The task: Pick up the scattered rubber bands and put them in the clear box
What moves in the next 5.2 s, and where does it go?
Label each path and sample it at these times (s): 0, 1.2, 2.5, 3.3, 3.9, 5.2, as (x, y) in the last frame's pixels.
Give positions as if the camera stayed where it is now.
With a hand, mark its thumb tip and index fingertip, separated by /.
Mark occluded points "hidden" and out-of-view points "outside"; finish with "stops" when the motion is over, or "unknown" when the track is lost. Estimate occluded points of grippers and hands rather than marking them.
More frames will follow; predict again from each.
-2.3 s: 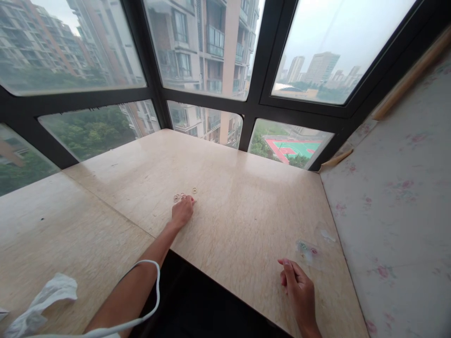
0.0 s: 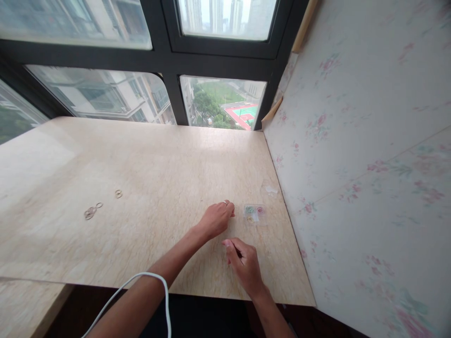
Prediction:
tan rubber band: (118, 194) (118, 194) (118, 198) (131, 197) (247, 214) hidden
left hand: (230, 213)/(231, 216) (226, 208)/(229, 204) (142, 222)/(147, 220) (141, 222)/(147, 218) (143, 218)/(149, 216) (112, 200)/(114, 201)
right hand: (228, 243)/(224, 253) (228, 243)/(223, 252) (113, 200)/(114, 197) (121, 196)/(126, 196) (243, 213)/(250, 218) (226, 251)/(229, 243)

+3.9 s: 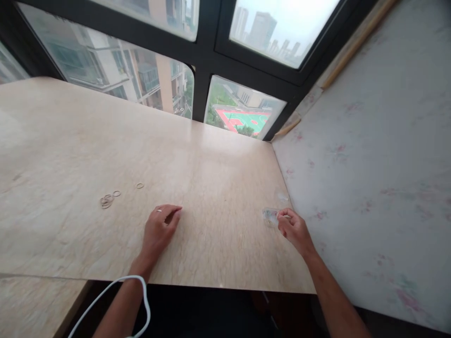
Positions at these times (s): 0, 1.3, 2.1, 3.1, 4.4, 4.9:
tan rubber band: (140, 185) (137, 188) (161, 183) (275, 216) hidden hidden
left hand: (179, 211)/(180, 210) (136, 189)/(135, 190) (161, 183)/(159, 189) (279, 216)/(275, 219) (194, 221)/(197, 213) (190, 223)/(193, 222)
right hand: (277, 215)/(279, 220) (255, 248)/(251, 241) (258, 245)/(253, 240) (265, 242)/(257, 238) (245, 231)/(237, 224) (115, 201)/(111, 189)

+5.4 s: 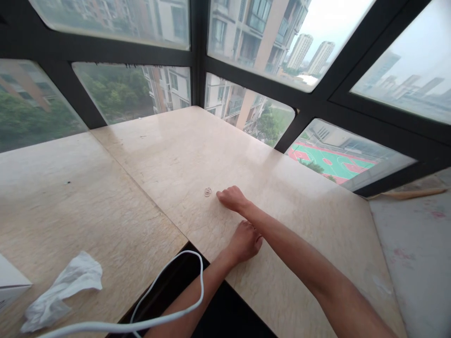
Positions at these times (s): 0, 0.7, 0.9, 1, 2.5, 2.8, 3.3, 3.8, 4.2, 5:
tan rubber band: (217, 194) (278, 219) (315, 254) (323, 266) hidden hidden hidden hidden hidden hidden
tan rubber band: (209, 191) (209, 191) (209, 191) (209, 191) (209, 191) (209, 191) (211, 191) (212, 190) (247, 202) (364, 290)
left hand: (259, 237)/(260, 240) (262, 235)/(268, 236) (264, 235)/(268, 234) (265, 235)/(268, 234) (227, 207)/(227, 200) (205, 194)/(204, 189) (211, 195)/(211, 196) (215, 192)/(213, 193) (255, 207)/(249, 203) (369, 292)/(369, 294)
right hand: (223, 197)/(223, 199) (284, 217)/(280, 226) (327, 257)/(317, 259) (337, 270)/(325, 270) (338, 319)/(325, 305) (334, 318)/(323, 304) (334, 317)/(323, 304) (336, 317)/(324, 303) (333, 316)/(321, 302) (337, 312)/(324, 302)

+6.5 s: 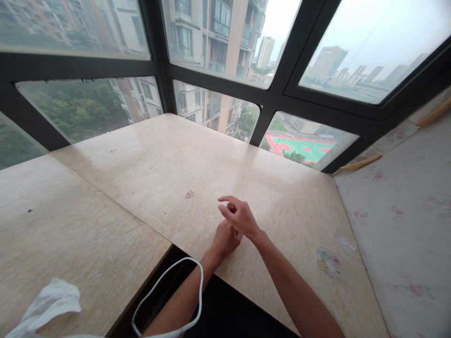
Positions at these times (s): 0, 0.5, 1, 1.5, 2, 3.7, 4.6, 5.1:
tan rubber band: (192, 192) (203, 190) (234, 184) (283, 204) (360, 266) hidden hidden hidden
tan rubber band: (190, 194) (201, 192) (223, 186) (223, 186) (223, 186) (227, 192) (329, 233) (346, 263)
left hand: (239, 229)/(242, 230) (238, 227)/(243, 227) (238, 222)/(243, 221) (239, 218)/(242, 217) (244, 219)/(242, 216) (228, 194)/(224, 197) (331, 233)/(325, 237) (347, 265)/(345, 269)
right hand: (221, 205)/(218, 201) (205, 191)/(203, 191) (234, 184)/(233, 187) (289, 204)/(284, 207) (365, 268)/(356, 268) (333, 287)/(323, 280) (338, 285)/(327, 278) (340, 284)/(329, 277)

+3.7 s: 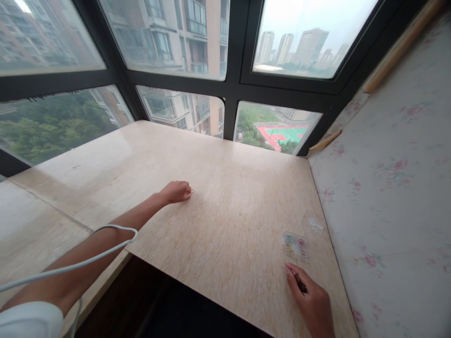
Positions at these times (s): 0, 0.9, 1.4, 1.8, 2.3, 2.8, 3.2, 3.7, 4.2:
tan rubber band: (191, 192) (271, 219) (306, 246) hidden hidden hidden hidden hidden hidden
tan rubber band: (153, 200) (153, 200) (153, 200) (153, 200) (153, 200) (154, 202) (164, 196) (205, 211) (258, 224)
left hand: (191, 194)/(188, 198) (269, 220)/(268, 225) (306, 248)/(306, 252) (260, 235)/(263, 235) (198, 232)/(201, 233) (196, 234)/(198, 237) (198, 230)/(199, 233) (198, 229)/(201, 228) (201, 231)/(202, 229)
right hand: (289, 273)/(284, 267) (295, 270)/(288, 265) (296, 269)/(289, 263) (296, 269)/(289, 264) (186, 210)/(186, 205) (153, 202)/(156, 205) (160, 196)/(163, 198) (206, 211)/(205, 212) (263, 229)/(259, 227)

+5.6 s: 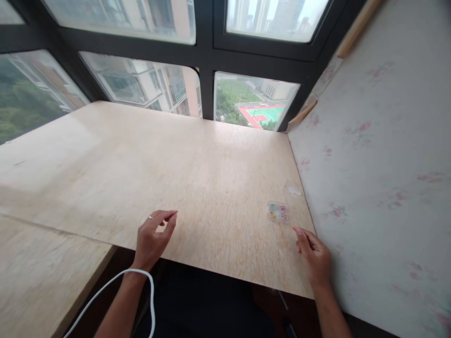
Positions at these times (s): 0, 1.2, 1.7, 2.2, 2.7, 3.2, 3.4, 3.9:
tan rubber band: hidden (206, 211) (250, 202) (287, 212) hidden hidden hidden hidden
left hand: (175, 216)/(176, 212) (205, 210)/(204, 212) (250, 203)/(249, 205) (287, 215)/(287, 217) (248, 210)/(251, 211) stops
right hand: (299, 232)/(294, 230) (295, 231)/(292, 231) (296, 231)/(291, 230) (297, 230)/(290, 231) (305, 219)/(302, 211) (282, 190)/(287, 178) (282, 184)/(291, 172) (316, 182)/(281, 182)

